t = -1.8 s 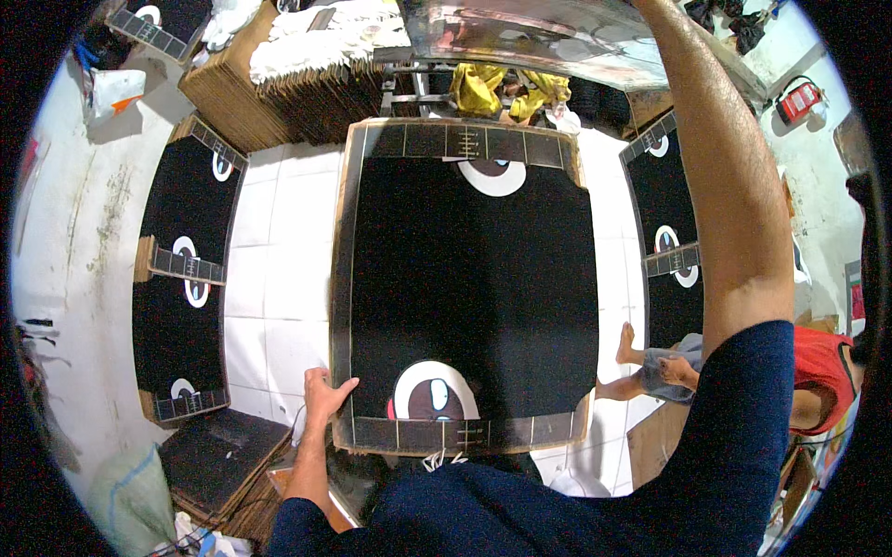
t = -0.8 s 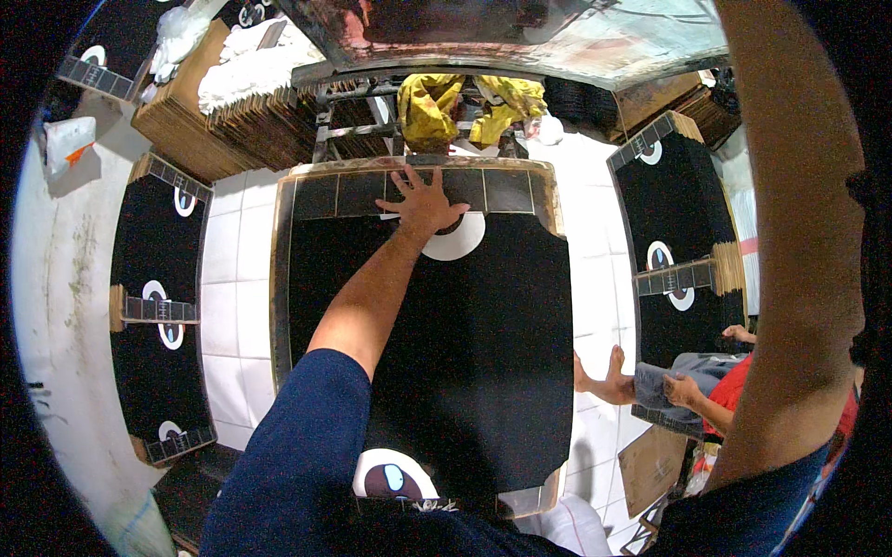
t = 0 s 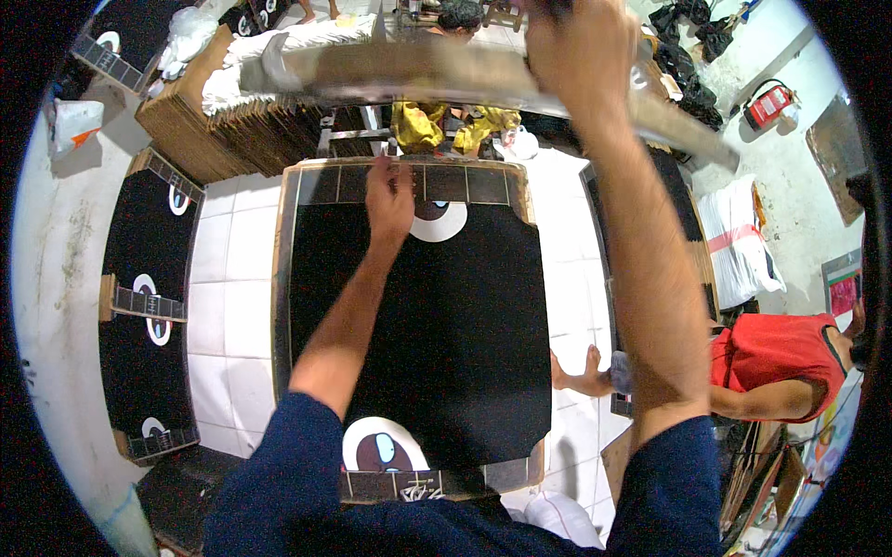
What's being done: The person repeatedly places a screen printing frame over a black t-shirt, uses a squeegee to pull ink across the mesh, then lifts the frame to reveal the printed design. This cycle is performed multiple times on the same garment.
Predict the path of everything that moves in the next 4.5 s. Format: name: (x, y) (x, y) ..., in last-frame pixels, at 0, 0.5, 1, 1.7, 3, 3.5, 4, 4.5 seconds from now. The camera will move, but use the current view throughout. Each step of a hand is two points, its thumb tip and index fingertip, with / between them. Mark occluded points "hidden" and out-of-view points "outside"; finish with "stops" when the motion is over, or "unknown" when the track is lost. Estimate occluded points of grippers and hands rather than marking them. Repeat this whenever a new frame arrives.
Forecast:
hinged screen printing frame: (481, 77) (463, 246) (457, 247) (453, 246) (448, 242) (455, 243) (460, 239) (498, 110)
squeegee: (551, 11) (456, 251) (434, 168) (439, 183) (442, 196) (444, 256) (466, 271) (523, 25)
left hand: (409, 172)/(380, 148) (336, 340)/(358, 342) (394, 361)/(338, 324) (390, 362)/(339, 325) (386, 357)/(344, 326) (382, 353)/(338, 324) (369, 324)/(300, 290) (288, 410)/(283, 417)
right hand: outside (470, 264)/(457, 244) (435, 181)/(441, 160) (444, 196)/(444, 178) (445, 206)/(446, 182) (456, 269)/(447, 248) (474, 292)/(474, 264) (547, 57)/(553, 15)

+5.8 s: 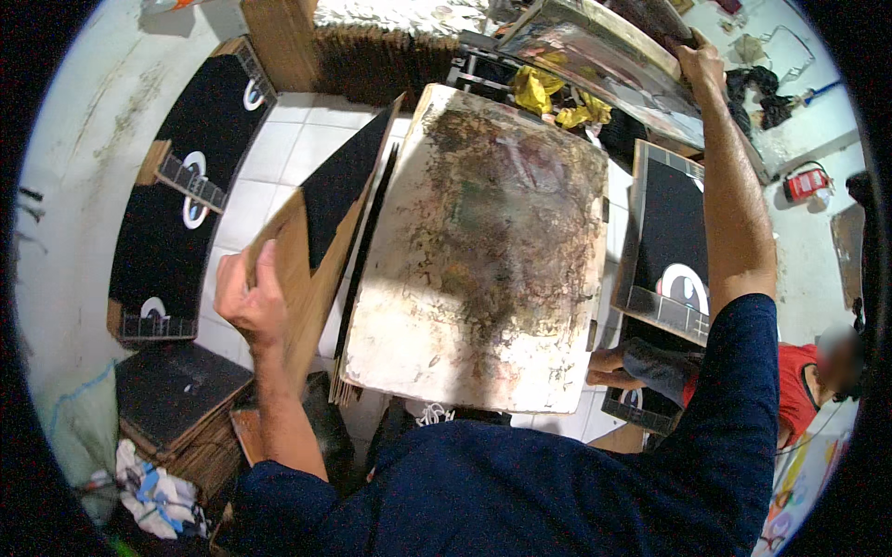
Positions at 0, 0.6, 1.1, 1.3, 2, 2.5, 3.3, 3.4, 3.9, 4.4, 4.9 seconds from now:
hinged screen printing frame: (613, 67) (613, 75) (627, 77) (618, 86) (624, 90) (642, 113) (622, 52) (619, 50) (616, 52) (615, 55) (610, 151)
squeegee: (658, 19) (650, 19) hidden hidden hidden hidden hidden hidden hidden hidden (614, 146)
board with black t-shirt: (321, 230) (420, 243) (456, 241) (498, 259) (482, 269) (481, 270) (492, 255) (497, 253) (480, 260) (478, 261) (505, 259)
left hand: (265, 242)/(261, 241) (390, 330)/(359, 307) (297, 334)/(310, 351) (334, 323)/(343, 341) (356, 358)/(331, 353) (356, 351)/(325, 325) (407, 252)/(381, 211) (487, 186)/(478, 139) (541, 173)/(525, 132) (541, 159)/(522, 129) (461, 168)/(470, 155)
right hand: (674, 40)/(686, 26) (664, 39)/(670, 19) (675, 43)/(681, 29) (669, 43)/(681, 32) (664, 31)/(677, 21) (673, 23)/(684, 13) (677, 11)/outside (682, 6)/outside outside outside (631, 172)/(634, 147)

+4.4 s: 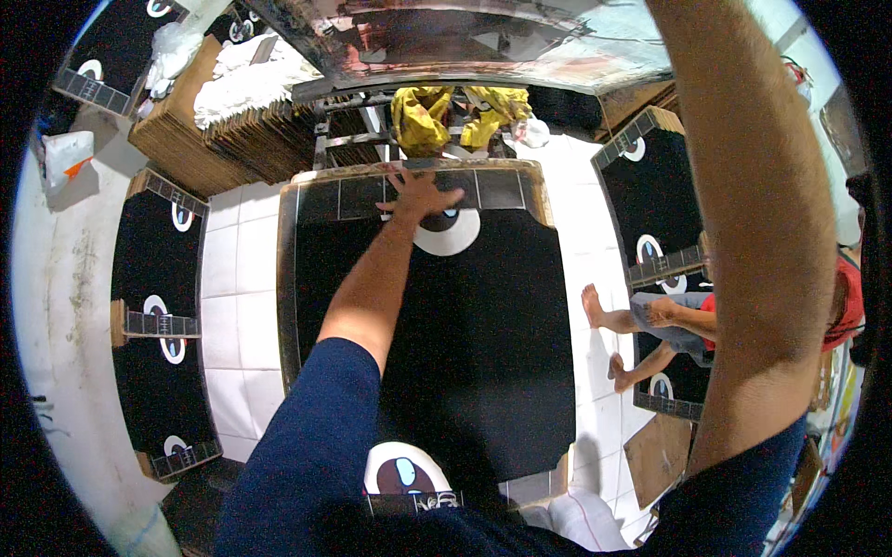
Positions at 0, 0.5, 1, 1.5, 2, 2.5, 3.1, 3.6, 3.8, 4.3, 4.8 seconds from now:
hinged screen printing frame: (467, 42) (487, 227) (467, 256) (467, 252) (467, 256) (463, 255) (461, 250) (462, 255) (462, 262) (501, 183) (477, 64)
squeegee: hidden (485, 223) (453, 189) (455, 255) (451, 237) (457, 246) (444, 171) (460, 269) (466, 282) (519, 68) outside
board with black t-shirt: (429, 337) (415, 383) stops
left hand: (457, 199)/(426, 168) (304, 332)/(322, 290) (399, 382)/(349, 357) (410, 382)/(348, 348) (405, 383)/(349, 347) (406, 372)/(348, 343) (399, 375)/(347, 349) (402, 371)/(346, 344) (406, 368)/(341, 337) (299, 308)/(247, 275) (335, 457)/(340, 455)
right hand: outside (532, 249)/(518, 216) (465, 204)/(455, 183) (463, 254)/(460, 237) (462, 243)/(457, 228) (466, 254)/(462, 235) (453, 192)/(447, 168) (476, 281)/(464, 258) (480, 306)/(473, 278) (552, 124)/(554, 73) outside

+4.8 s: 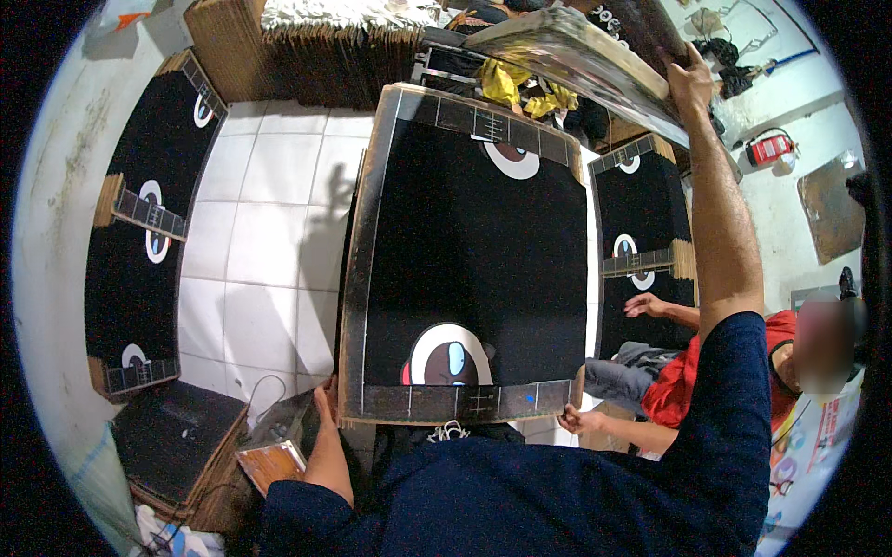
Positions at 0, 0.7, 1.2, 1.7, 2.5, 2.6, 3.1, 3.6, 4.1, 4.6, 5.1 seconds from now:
hinged screen printing frame: (592, 63) (581, 63) (599, 79) (599, 79) (611, 75) (614, 75) (592, 79) (597, 85) (602, 91) (607, 98) (610, 127)
squeegee: (658, 28) (653, 16) (629, 6) (627, 9) hidden hidden hidden hidden hidden hidden (621, 71)
board with black t-shirt: hidden (331, 259) (390, 274) (436, 282) (476, 269) (478, 270) (477, 266) (486, 274) (473, 269) (475, 270) (493, 271)
left hand: (328, 377)/(330, 378) (315, 370)/(311, 372) (327, 318)/(327, 323) (491, 384)/(471, 359) (337, 359)/(332, 370) (351, 369)/(329, 371) (328, 363)/(329, 372) (349, 371)/(335, 373) (358, 391)/(322, 378) (357, 380)/(314, 368) (405, 311)/(353, 281)
right hand: (663, 53)/(675, 38) (663, 41)/(676, 28) (649, 37)/(655, 17) (636, 30)/(645, 15) (657, 50)/(662, 35) (657, 49)/(661, 35) (654, 17)/(661, 5) (645, 20)/(655, 14) (649, 13)/(658, 2) (669, 16)/(675, 6) (636, 106)/(645, 85)

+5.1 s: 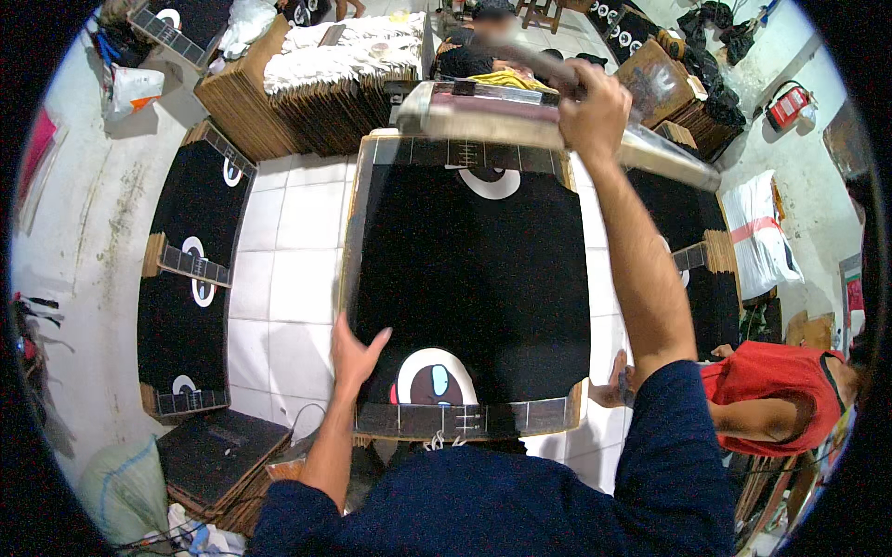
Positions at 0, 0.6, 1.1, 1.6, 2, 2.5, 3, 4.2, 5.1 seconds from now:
hinged screen printing frame: (544, 123) (515, 202) (510, 202) (507, 200) (510, 200) (503, 197) (501, 198) (511, 202) (536, 73)
squeegee: (537, 61) (504, 176) (497, 169) (494, 145) (500, 201) (504, 177) (505, 196) (519, 226) (589, 10)
left hand: (388, 333)/(345, 310) (437, 286)/(399, 268) (443, 302)/(406, 263) (445, 302)/(407, 263) (448, 298)/(406, 259) (445, 292)/(408, 259) (447, 294)/(401, 262) (447, 282)/(407, 250) (346, 400)/(358, 401)
right hand: (566, 92)/(567, 65) (517, 186)/(510, 168) (502, 180)/(504, 166) (499, 157)/(500, 141) (509, 209)/(507, 196) (511, 186)/(507, 170) (513, 205)/(512, 187) (521, 245)/(526, 217) (588, 23)/outside

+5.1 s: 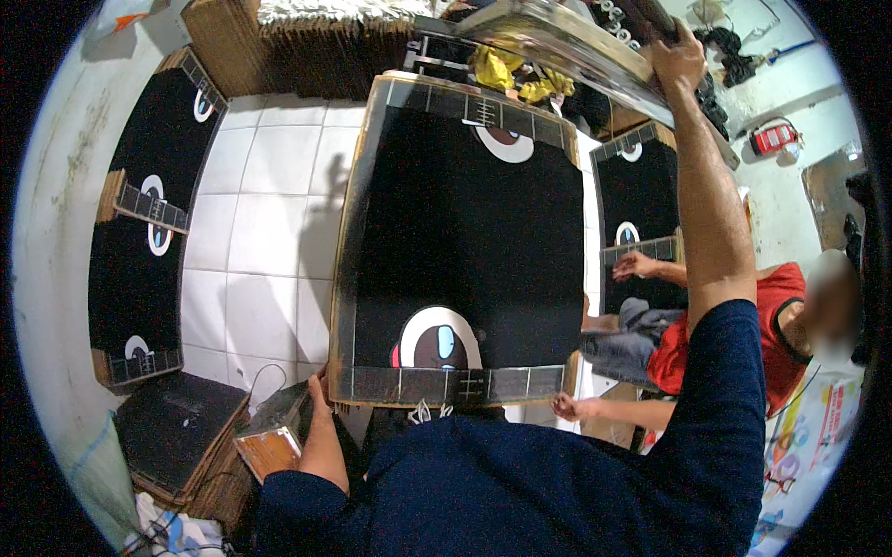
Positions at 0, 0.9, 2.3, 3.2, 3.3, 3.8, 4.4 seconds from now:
hinged screen printing frame: (585, 56) (573, 66) (569, 41) (587, 50) (582, 47) (604, 63) (615, 79)
squeegee: (655, 19) outside outside outside outside hidden hidden
board with black t-shirt: hidden (334, 248) (319, 251) (394, 253) (389, 241) (464, 238) (462, 255)
left hand: (316, 362)/(327, 363) (313, 317)/(306, 310) (292, 293)/(286, 294) (369, 347)/(334, 338) (289, 351)/(265, 360) (309, 342)/(320, 360) (355, 363)/(318, 353)
right hand: (650, 30)/(663, 12) (656, 23)/(670, 9) outside (621, 4)/outside (623, 8)/outside (643, 17)/(652, 3) outside

